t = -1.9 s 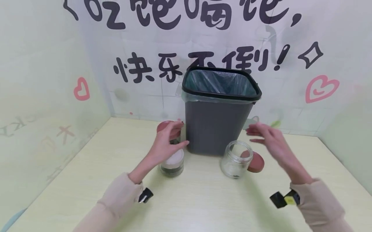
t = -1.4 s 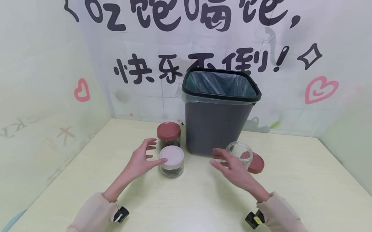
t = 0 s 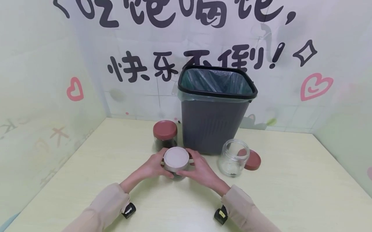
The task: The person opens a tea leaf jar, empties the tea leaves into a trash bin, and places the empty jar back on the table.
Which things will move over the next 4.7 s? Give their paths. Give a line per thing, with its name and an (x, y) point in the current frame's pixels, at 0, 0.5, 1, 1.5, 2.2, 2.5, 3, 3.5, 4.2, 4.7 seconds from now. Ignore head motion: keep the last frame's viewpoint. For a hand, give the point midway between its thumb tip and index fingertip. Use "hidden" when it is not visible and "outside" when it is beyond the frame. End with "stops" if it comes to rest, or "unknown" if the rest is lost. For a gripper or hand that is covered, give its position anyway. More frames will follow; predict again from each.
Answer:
small glass tea jar: (177, 171) (190, 176) (196, 177) (198, 178) stops
white jar lid: (176, 159) (190, 163) (196, 165) (197, 166) stops
left hand: (167, 163) (181, 169) (189, 171) (193, 172) stops
right hand: (177, 160) (186, 163) (190, 164) (191, 166) stops

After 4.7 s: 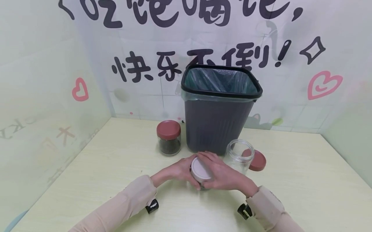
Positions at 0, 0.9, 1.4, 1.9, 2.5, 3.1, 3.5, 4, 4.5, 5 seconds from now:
small glass tea jar: (202, 180) (202, 180) (202, 181) (202, 182) (202, 180) (201, 179) (202, 178) (200, 173) stops
white jar lid: (201, 169) (201, 168) (201, 169) (202, 170) (200, 169) (201, 168) (205, 163) (217, 174) (234, 190) (235, 188)
right hand: (194, 168) (195, 168) (196, 167) (196, 170) (191, 170) (194, 167) (198, 165) (209, 173) (229, 190) (232, 190)

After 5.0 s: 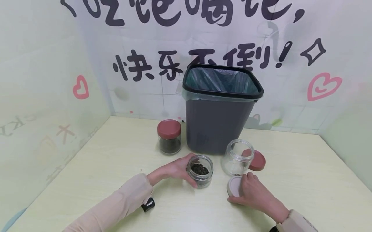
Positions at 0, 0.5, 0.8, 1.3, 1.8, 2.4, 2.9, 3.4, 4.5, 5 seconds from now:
small glass tea jar: (200, 171) (200, 172) (200, 172) (201, 172) (201, 172) (196, 167) (179, 139) (160, 99) (196, 59) (202, 63)
white jar lid: (235, 187) (240, 187) (246, 185) (253, 176) (255, 171) (260, 173) stops
left hand: (193, 171) (193, 172) (193, 172) (194, 172) (195, 172) (190, 168) (176, 138) (156, 100) (187, 58) (194, 58)
right hand: (232, 190) (237, 190) (243, 187) (250, 179) (250, 175) (260, 155) (258, 115) (254, 85) (242, 88) unknown

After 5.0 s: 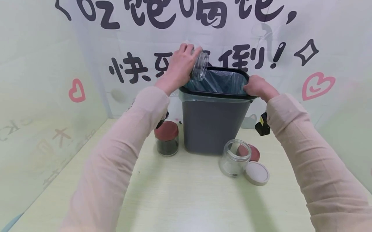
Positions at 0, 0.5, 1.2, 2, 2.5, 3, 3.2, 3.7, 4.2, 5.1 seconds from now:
small glass tea jar: (197, 64) (201, 66) (206, 65) (208, 66) (208, 68) (202, 65) (203, 62) (200, 64) (190, 55) (157, 92)
left hand: (190, 60) (196, 63) (206, 62) (205, 67) (205, 72) (202, 66) (202, 62) (193, 60) (183, 58) (154, 91)

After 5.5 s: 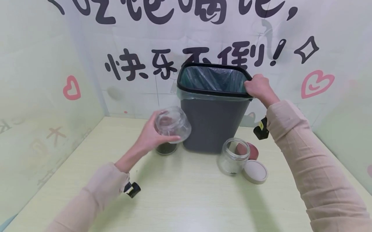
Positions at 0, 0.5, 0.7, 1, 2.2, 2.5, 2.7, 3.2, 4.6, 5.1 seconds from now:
small glass tea jar: (173, 125) (195, 152) (199, 158) (202, 161) (215, 162) (219, 161) stops
white jar lid: (255, 171) (255, 171) (255, 171) (255, 171) (261, 172) (265, 173) stops
large empty glass jar: (234, 157) (234, 157) (234, 157) (234, 157) (240, 156) (245, 156) stops
left hand: (168, 124) (190, 152) (193, 158) (195, 160) (206, 163) (209, 162) (211, 162) (211, 161) (167, 153) (151, 141)
right hand: (245, 84) (246, 84) (245, 85) (246, 84) (245, 85) (246, 85) (246, 85) (242, 80) (204, 142) (184, 143)

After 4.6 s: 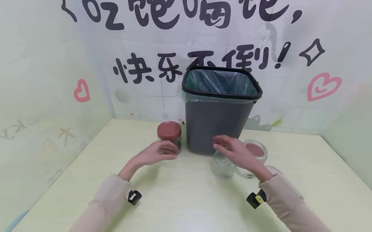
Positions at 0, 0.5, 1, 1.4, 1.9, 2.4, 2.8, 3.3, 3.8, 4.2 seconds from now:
red-lidded jar of tea leaves: (170, 137) (170, 137) (169, 138) (170, 139) (174, 147) (183, 155) (191, 159) (196, 161) stops
left hand: (172, 154) (156, 142) (162, 138) (163, 138) (168, 146) (178, 155) (187, 158) (193, 161) stops
right hand: (208, 143) (188, 144) (178, 143) (175, 142) (175, 142) (182, 149) (187, 151) stops

